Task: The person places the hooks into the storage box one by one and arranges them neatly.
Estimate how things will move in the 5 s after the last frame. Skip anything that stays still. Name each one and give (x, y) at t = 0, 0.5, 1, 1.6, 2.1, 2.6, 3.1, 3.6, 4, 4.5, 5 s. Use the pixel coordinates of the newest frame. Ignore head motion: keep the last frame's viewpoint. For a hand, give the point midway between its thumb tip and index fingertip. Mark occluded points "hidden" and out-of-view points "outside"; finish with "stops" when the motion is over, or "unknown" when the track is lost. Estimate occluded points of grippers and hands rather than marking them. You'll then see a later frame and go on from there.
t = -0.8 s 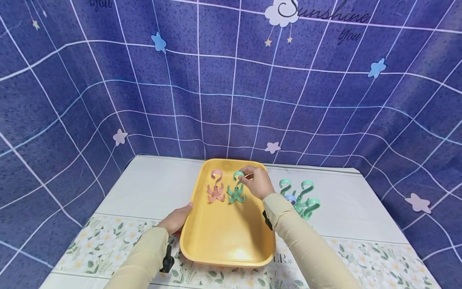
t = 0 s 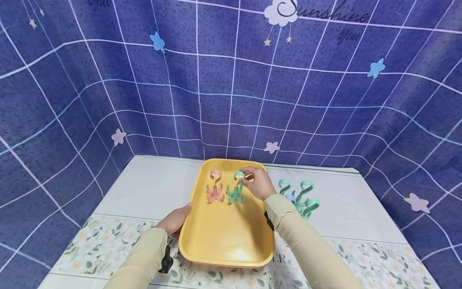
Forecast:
right hand: (235, 175) (236, 174) (238, 172) (241, 169) (243, 167) (250, 165) (256, 164) (265, 165) (274, 165) (288, 168) (296, 173)

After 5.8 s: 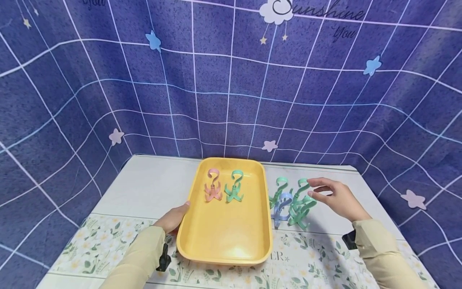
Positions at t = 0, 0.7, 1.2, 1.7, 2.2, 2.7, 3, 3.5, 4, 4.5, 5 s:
green plastic claw hook: (301, 214) (301, 214) (301, 214) (301, 214) (301, 214) (302, 214) (301, 213) (301, 214) (301, 213) (304, 211) (308, 204)
right hand: (303, 188) (304, 195) (305, 198) (304, 199) (305, 199) (305, 199) (304, 199) (303, 199) (303, 198) (305, 195) (311, 188)

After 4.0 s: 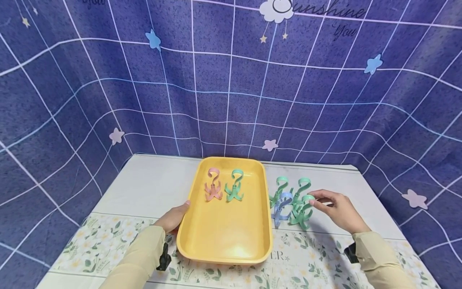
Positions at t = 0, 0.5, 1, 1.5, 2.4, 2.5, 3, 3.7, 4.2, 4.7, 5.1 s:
green plastic claw hook: (301, 213) (303, 211) (307, 204) (310, 197) (308, 187) (307, 186) (298, 183) (285, 183) (278, 184) (274, 185) (270, 186)
right hand: (304, 198) (305, 195) (311, 187) (314, 180) (314, 167) (313, 166) (305, 162) (290, 163) (283, 164) (278, 165) (273, 164)

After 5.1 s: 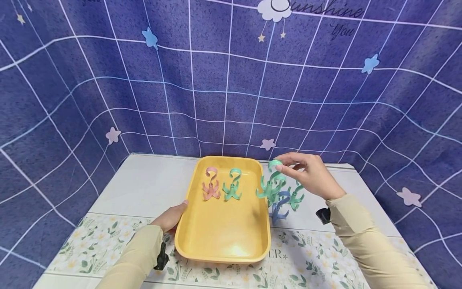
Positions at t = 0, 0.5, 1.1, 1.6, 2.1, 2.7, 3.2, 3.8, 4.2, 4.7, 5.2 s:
green plastic claw hook: (269, 185) (264, 186) (257, 188) (252, 189) (248, 191) (243, 194) (237, 196) (232, 199) (229, 201) (222, 203) (218, 204)
right hand: (272, 164) (266, 166) (258, 169) (252, 171) (247, 172) (241, 175) (235, 177) (228, 180) (224, 182) (217, 186) (213, 187)

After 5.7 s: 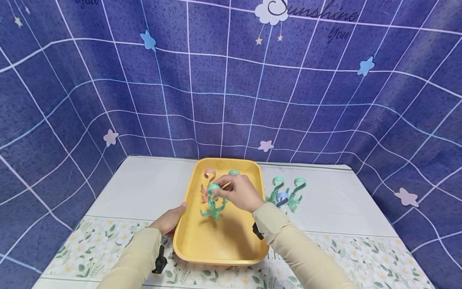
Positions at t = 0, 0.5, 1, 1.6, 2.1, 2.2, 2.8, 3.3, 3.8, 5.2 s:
green plastic claw hook: (213, 206) (211, 208) (209, 209) stops
right hand: (208, 190) (205, 192) (203, 195) (201, 196) stops

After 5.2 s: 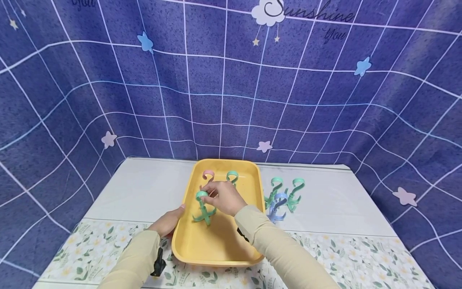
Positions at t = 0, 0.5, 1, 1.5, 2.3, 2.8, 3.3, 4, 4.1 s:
right hand: (195, 197) (195, 196) (198, 195) (205, 190) (220, 182) (231, 180) (241, 181) (263, 180) (267, 182)

